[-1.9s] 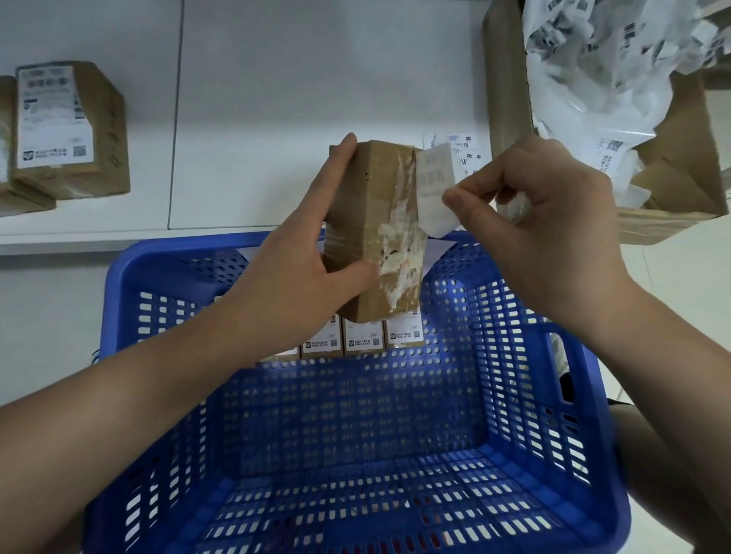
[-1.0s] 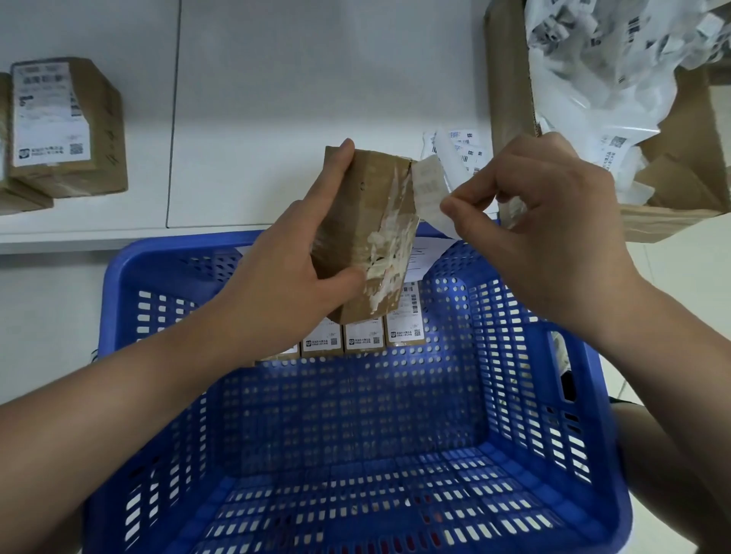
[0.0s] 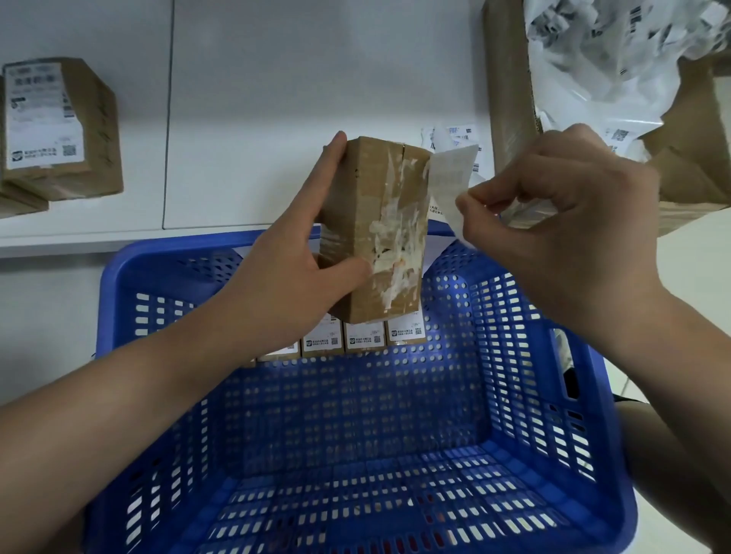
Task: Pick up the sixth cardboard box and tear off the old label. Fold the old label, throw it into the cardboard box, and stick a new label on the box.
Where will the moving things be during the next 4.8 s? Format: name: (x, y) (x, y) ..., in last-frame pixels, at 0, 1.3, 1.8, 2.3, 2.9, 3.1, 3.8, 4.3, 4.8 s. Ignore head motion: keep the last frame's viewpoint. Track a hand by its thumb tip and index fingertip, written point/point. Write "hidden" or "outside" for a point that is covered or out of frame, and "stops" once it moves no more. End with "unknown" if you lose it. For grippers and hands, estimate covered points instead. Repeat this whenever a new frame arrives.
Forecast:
small brown cardboard box with label residue: (377, 228) (370, 206) (364, 200) (347, 178) (319, 212) (314, 200) (300, 144) (293, 142) (293, 142)
old torn shipping label: (452, 185) (564, 136) (557, 158) (567, 158) hidden hidden hidden hidden hidden
curled white backing paper: (459, 164) (459, 164) (459, 164) (459, 164) (459, 164) (459, 164) (459, 164) (451, 170) (484, 110)
left hand: (366, 254)/(330, 125) (361, 229)/(303, 86) (357, 225)/(291, 73) (336, 196)/(251, 44) (289, 211)/(274, 136) (287, 183)/(290, 148) (270, 134)/(271, 122) (391, 151)/(396, 126) (430, 226)/(429, 194)
right hand: (472, 192)/(475, 205) (572, 121)/(577, 136) (563, 131)/(555, 152) (585, 114)/(573, 122) (484, 250)/(466, 224) (464, 250)/(449, 227) (468, 223)/(466, 186) (470, 238)/(464, 222) (517, 172)/(536, 111)

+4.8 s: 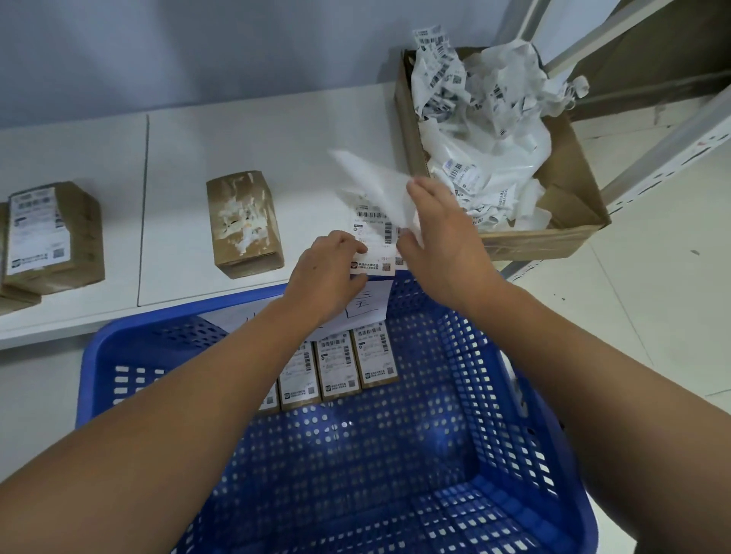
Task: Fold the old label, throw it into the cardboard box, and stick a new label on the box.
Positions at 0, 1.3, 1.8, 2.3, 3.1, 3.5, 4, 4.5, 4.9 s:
curled white backing paper: (375, 183) (479, 154) stops
new printed shipping label: (375, 240) (368, 239) (349, 241) (305, 298) (306, 268) (297, 275) (263, 296) (251, 292) (251, 281)
left hand: (364, 274)/(362, 247) (355, 260)/(357, 265) (337, 292)/(337, 270) (267, 353)/(264, 330) (272, 339)/(287, 339) (269, 345)/(282, 350) (260, 334)/(271, 339) (276, 339)/(284, 343) (272, 328)/(271, 333)
right hand: (408, 225)/(415, 178) (395, 262)/(392, 251) (365, 263)/(361, 246) (330, 334)/(323, 308) (317, 319)/(315, 290) (311, 323)/(307, 295) (302, 316)/(303, 297) (286, 340)/(284, 329) (312, 319)/(310, 322)

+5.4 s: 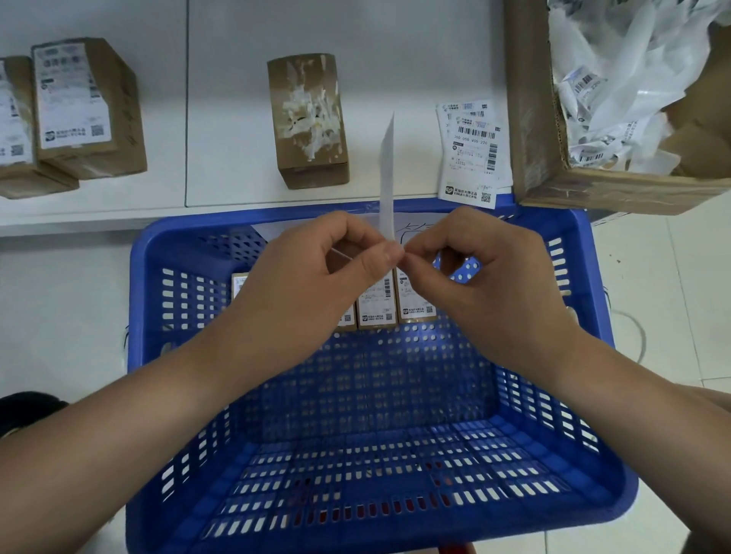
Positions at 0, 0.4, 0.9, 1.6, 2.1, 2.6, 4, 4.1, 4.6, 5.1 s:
new printed shipping label: (388, 188) (372, 189) (406, 191) (465, 228) (489, 214) (504, 219) (543, 283) (544, 284) (562, 273) (456, 236)
glossy white backing sheet: (385, 192) (363, 178) (379, 182) (413, 225) (413, 200) (405, 199) (725, 81) (727, 88) (694, 137) (694, 137)
left hand: (399, 242)/(396, 248) (374, 227)/(372, 238) (360, 204)/(363, 216) (376, 226)/(377, 238) (355, 197)/(359, 202) (335, 189)/(344, 180) (656, 80)/(661, 68) (658, 90)/(670, 82) (614, 75)/(603, 77) (380, 233)/(387, 252)
right hand: (405, 256)/(403, 259) (421, 240)/(424, 246) (456, 223)/(458, 230) (519, 239)/(524, 249) (542, 223)/(543, 237) (578, 226)/(581, 241) (581, 286)/(591, 288) (579, 287)/(584, 287) (596, 276)/(601, 279) (522, 252)/(528, 267)

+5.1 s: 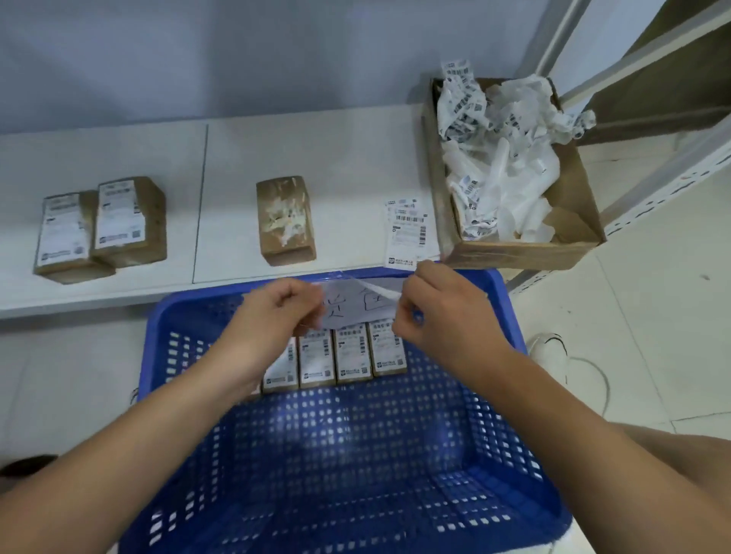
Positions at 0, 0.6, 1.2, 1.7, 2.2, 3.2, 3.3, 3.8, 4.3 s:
small brown cardboard box with label residue: (286, 219) (286, 219) (286, 219) (286, 219) (286, 218) (311, 231) (306, 244) (309, 287) (308, 273)
new printed shipping label: (368, 290) (322, 267) (340, 277) (354, 262) (357, 272) (362, 254) (358, 249) (329, 260) (324, 260)
left hand: (318, 291)/(325, 304) (317, 283)/(320, 271) (326, 288)/(331, 278) (305, 279)/(313, 277) (275, 225)/(239, 227) (311, 220)/(289, 222) (279, 223)/(280, 230) (277, 267)/(274, 234) (271, 249)/(279, 227)
right hand: (410, 298)/(416, 308) (337, 317)/(347, 324) (357, 276)/(350, 250) (372, 262)/(366, 240) (373, 272)/(368, 253) (379, 262)/(382, 244) (373, 261)/(378, 242) (346, 279)/(354, 256) (341, 273)/(349, 256)

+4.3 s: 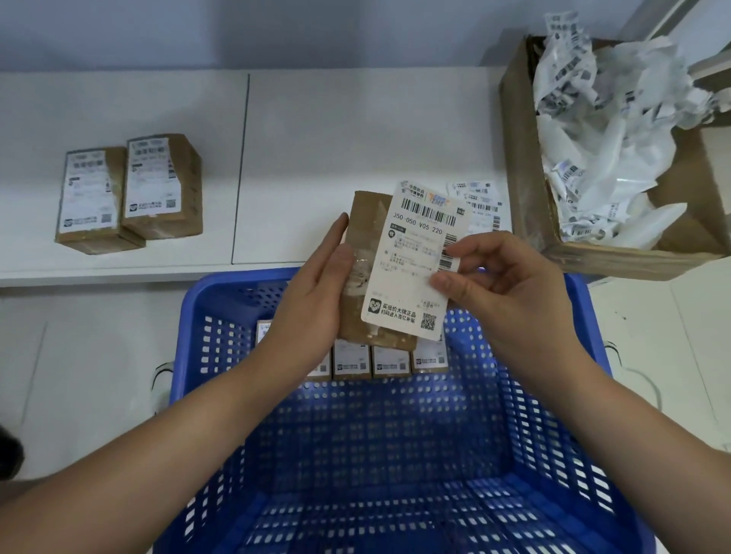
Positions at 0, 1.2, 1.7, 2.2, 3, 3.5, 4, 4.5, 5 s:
small brown cardboard box with label residue: (379, 270) (393, 275) (394, 277) (397, 277) (432, 295) (437, 304) (443, 312) (438, 322) (428, 303)
new printed shipping label: (416, 260) (413, 274) (409, 276) (411, 278) (438, 295) (441, 307) (448, 313) (441, 326) (430, 303)
left hand: (347, 240)/(352, 211) (365, 260)/(354, 212) (369, 261)/(358, 213) (377, 270)/(355, 212) (406, 283)/(396, 216) (416, 292)/(416, 230) (423, 298)/(425, 236) (418, 308)/(423, 245) (401, 286)/(406, 229)
right hand: (439, 280)/(449, 258) (437, 283)/(447, 264) (432, 284)/(441, 266) (428, 285)/(444, 267) (413, 308)/(463, 202) (458, 248)/(474, 243) (426, 277)/(457, 229) (454, 241)/(454, 253) (468, 240)/(465, 239)

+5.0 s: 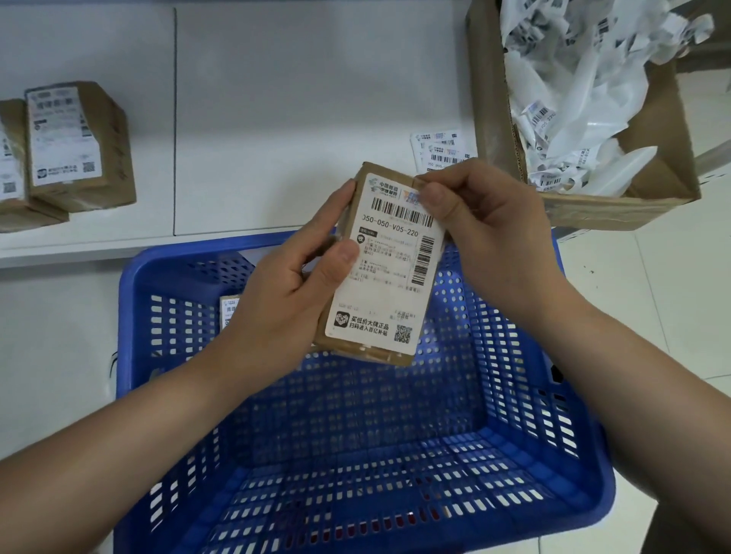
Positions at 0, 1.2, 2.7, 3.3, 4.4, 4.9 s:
small brown cardboard box with label residue: (383, 264) (379, 239) (360, 219) (352, 219) (427, 334) (467, 317)
new printed shipping label: (385, 264) (388, 239) (362, 222) (352, 219) (441, 322) (469, 311)
left hand: (350, 246)/(351, 178) (352, 232)/(337, 157) (325, 219)/(313, 135) (311, 216)/(306, 142) (408, 335)/(400, 287) (399, 239)/(398, 203)
right hand: (426, 190)/(421, 189) (395, 209)/(422, 153) (366, 268)/(411, 145) (361, 297)/(415, 149) (398, 366)/(442, 300) (450, 342)/(488, 294)

